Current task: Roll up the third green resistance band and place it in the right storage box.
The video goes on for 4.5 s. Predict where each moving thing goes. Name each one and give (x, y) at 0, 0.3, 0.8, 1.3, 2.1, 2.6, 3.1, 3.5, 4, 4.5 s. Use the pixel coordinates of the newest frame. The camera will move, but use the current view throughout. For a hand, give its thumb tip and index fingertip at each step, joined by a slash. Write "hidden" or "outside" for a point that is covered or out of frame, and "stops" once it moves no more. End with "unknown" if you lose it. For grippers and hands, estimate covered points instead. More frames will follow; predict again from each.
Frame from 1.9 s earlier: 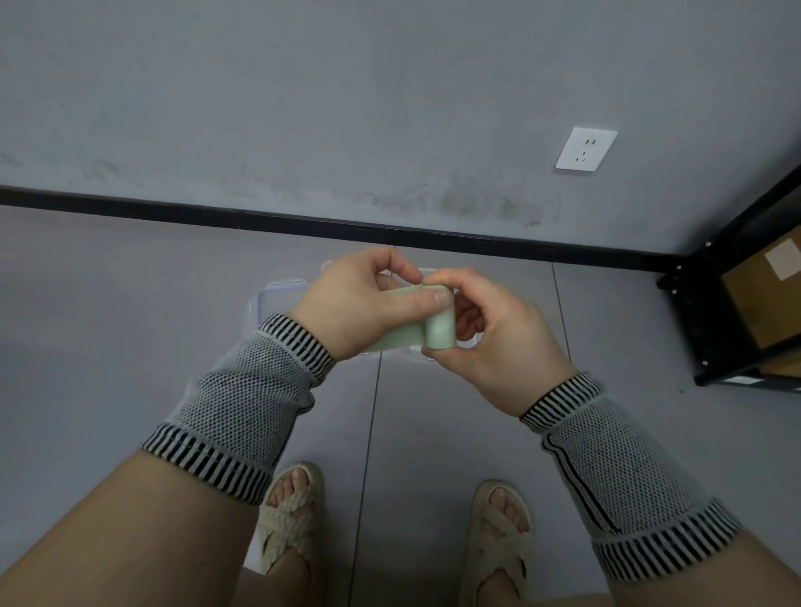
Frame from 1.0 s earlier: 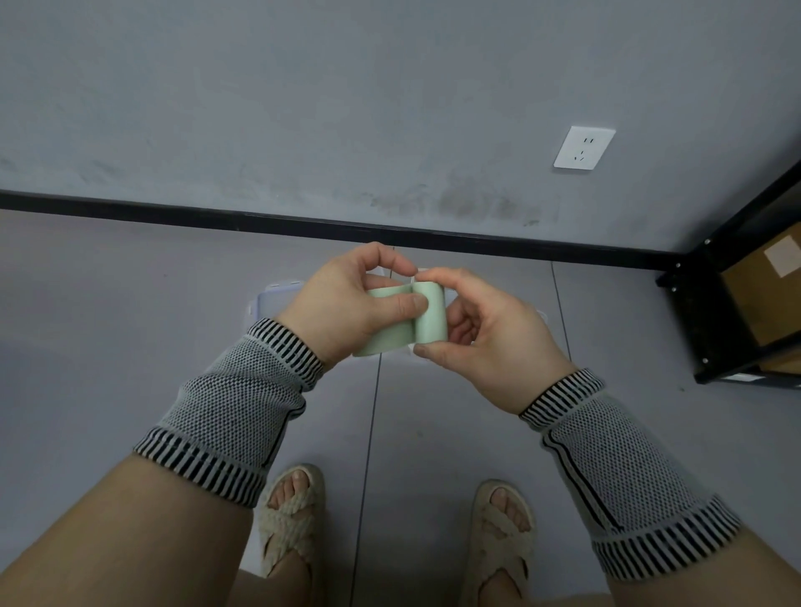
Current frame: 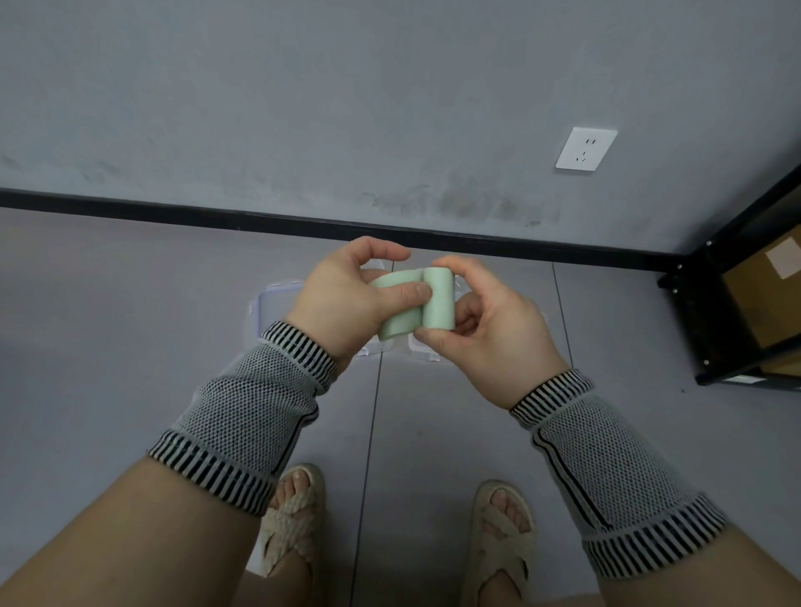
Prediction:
green resistance band: (427, 300) (432, 297) (429, 303) (425, 300) (428, 301) (441, 293) stops
left hand: (432, 294)/(413, 257) (447, 286)/(420, 254) (436, 297)/(428, 278) (431, 293)/(421, 265) (400, 288)/(405, 246) (427, 274)/(421, 266) (415, 281)/(416, 254) (426, 283)/(425, 261) (437, 288)/(427, 255) (436, 291)/(426, 265)
right hand: (414, 328)/(425, 264) (421, 321)/(433, 256) (416, 333)/(424, 263) (407, 335)/(425, 262) (427, 345)/(427, 268) (426, 324)/(444, 258) (437, 334)/(452, 262) (427, 332)/(441, 277) (426, 326)/(445, 237) (434, 319)/(436, 249)

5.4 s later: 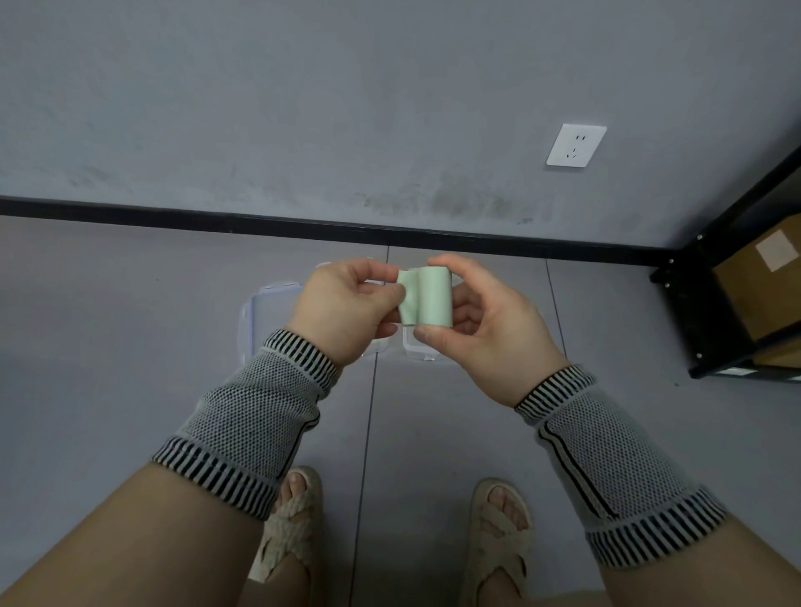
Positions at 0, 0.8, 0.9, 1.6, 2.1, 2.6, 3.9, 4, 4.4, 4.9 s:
green resistance band: (429, 297) (428, 286) (426, 280) (432, 280) (435, 274) (443, 283) (431, 304) (429, 305) (425, 313) (422, 310)
left hand: (401, 289)/(407, 283) (413, 275)/(401, 258) (410, 276)/(402, 249) (425, 293)/(418, 269) (429, 288)/(418, 270) (427, 292)/(422, 275) (407, 313)/(408, 291) (409, 316)/(410, 290) (412, 327)/(410, 296) (415, 333)/(410, 294)
right hand: (412, 330)/(422, 263) (422, 309)/(443, 237) (435, 286)/(446, 261) (444, 285)/(454, 269) (449, 276)/(453, 254) (454, 285)/(461, 270) (435, 303)/(438, 306) (431, 304)/(435, 307) (427, 309)/(430, 316) (425, 304)/(424, 315)

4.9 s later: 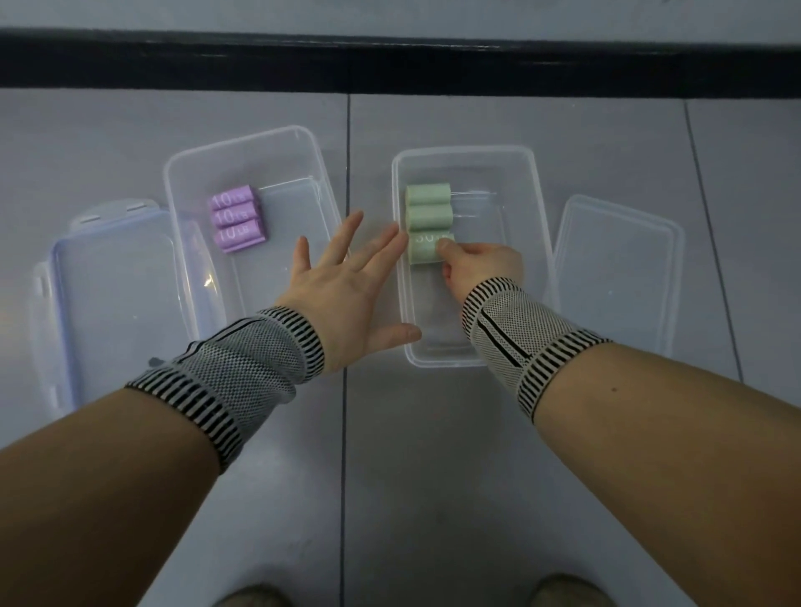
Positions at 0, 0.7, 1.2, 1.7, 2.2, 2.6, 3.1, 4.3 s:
left hand: (423, 326)/(403, 222) (420, 331)/(401, 225) (426, 326)/(402, 226) (427, 328)/(400, 226) (424, 328)/(401, 226) (420, 323)/(399, 237) stops
right hand: (438, 235)/(436, 256) (436, 236)/(442, 257) (425, 236)/(443, 275) (430, 256)/(444, 260) (431, 257)/(444, 260) (430, 256)/(442, 254) (430, 256)/(441, 248) (435, 260)/(438, 237)

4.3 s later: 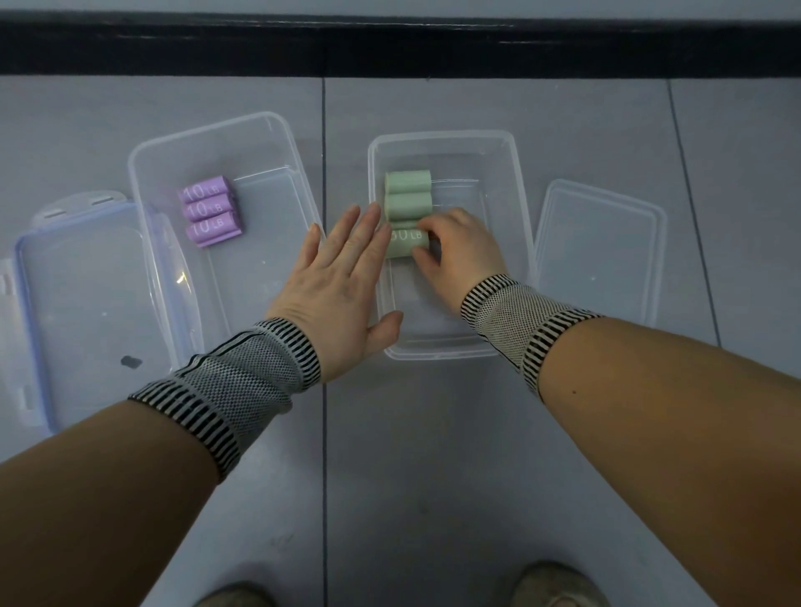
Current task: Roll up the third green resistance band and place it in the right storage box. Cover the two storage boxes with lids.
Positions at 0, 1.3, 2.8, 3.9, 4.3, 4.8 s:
plain clear plastic lid: (598, 260) (598, 260) (598, 260) (620, 269) (597, 245) (568, 233)
left hand: (399, 312)/(379, 224) (401, 313)/(380, 221) (520, 317)/(527, 216) (623, 354)/(643, 273) (642, 329)/(675, 218) (616, 347)/(628, 253)
right hand: (415, 246)/(419, 222) (418, 239)/(417, 228) (551, 314)/(561, 245) (649, 347)/(681, 295) (682, 300)/(691, 240) (645, 303)/(658, 292)

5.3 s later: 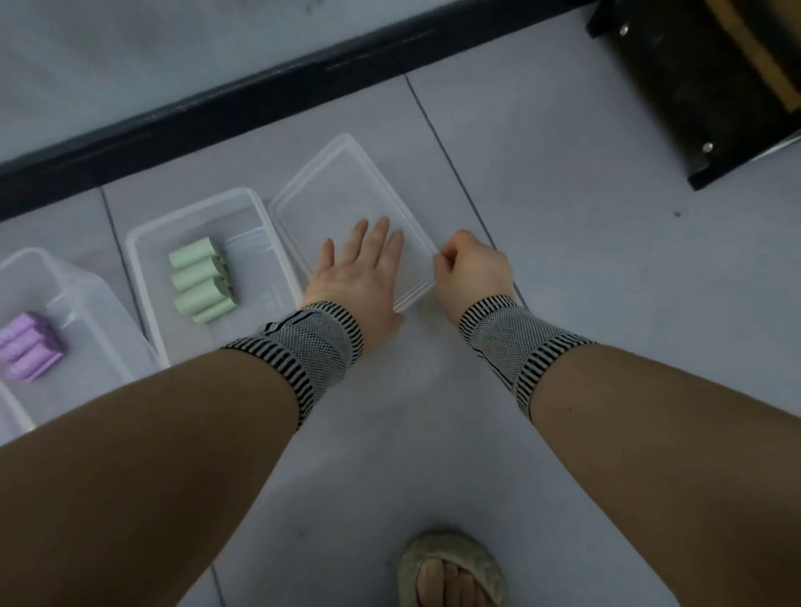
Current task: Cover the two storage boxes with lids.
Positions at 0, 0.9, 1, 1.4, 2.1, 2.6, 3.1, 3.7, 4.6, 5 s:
plain clear plastic lid: (352, 228) hidden hidden hidden hidden (63, 251) (165, 272) (208, 288) (221, 295) (222, 291)

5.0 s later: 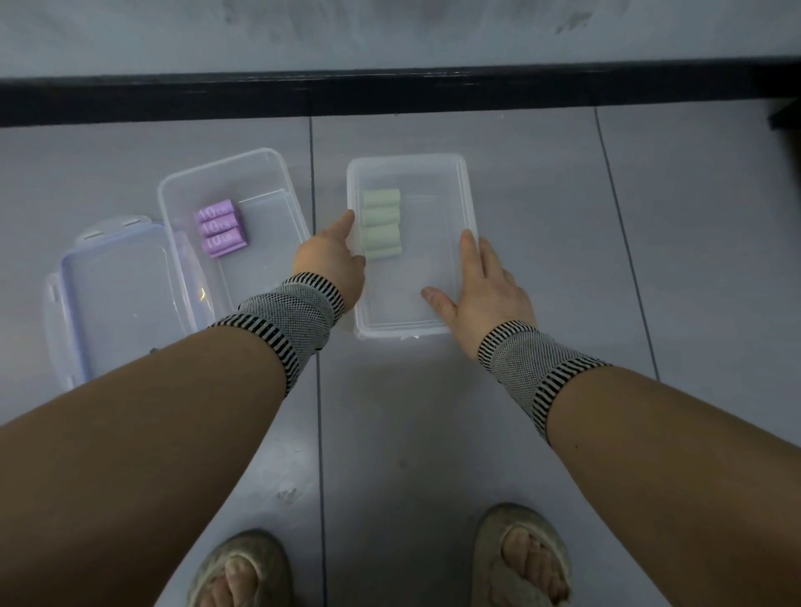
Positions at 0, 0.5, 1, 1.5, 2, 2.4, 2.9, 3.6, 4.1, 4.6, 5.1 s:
plain clear plastic lid: (413, 244) (412, 246) (412, 245) (414, 246) (413, 246) (411, 242) (413, 235) (409, 161) (434, 160) stops
clear storage box with green bands: (413, 252) (413, 252) (413, 252) (413, 252) (413, 252) (413, 252) (413, 241) (408, 173) (433, 172) stops
left hand: (354, 249)/(343, 200) (357, 258)/(353, 190) (404, 259)/(377, 206) (402, 258)/(367, 205) (404, 259)/(367, 206) (407, 265)/(374, 207) (416, 300)/(379, 233) (408, 225)/(378, 164) (275, 264)/(251, 200) (63, 377)/(22, 334) (65, 388)/(48, 350)
right hand: (427, 285)/(469, 227) (427, 286)/(466, 231) (432, 244)/(468, 192) (468, 197)/(471, 210) (471, 197)/(474, 177) (446, 232)/(471, 187) (418, 288)/(449, 231) (415, 212)/(442, 162) (339, 238)/(341, 169) (105, 381)/(99, 307) (103, 401)/(110, 329)

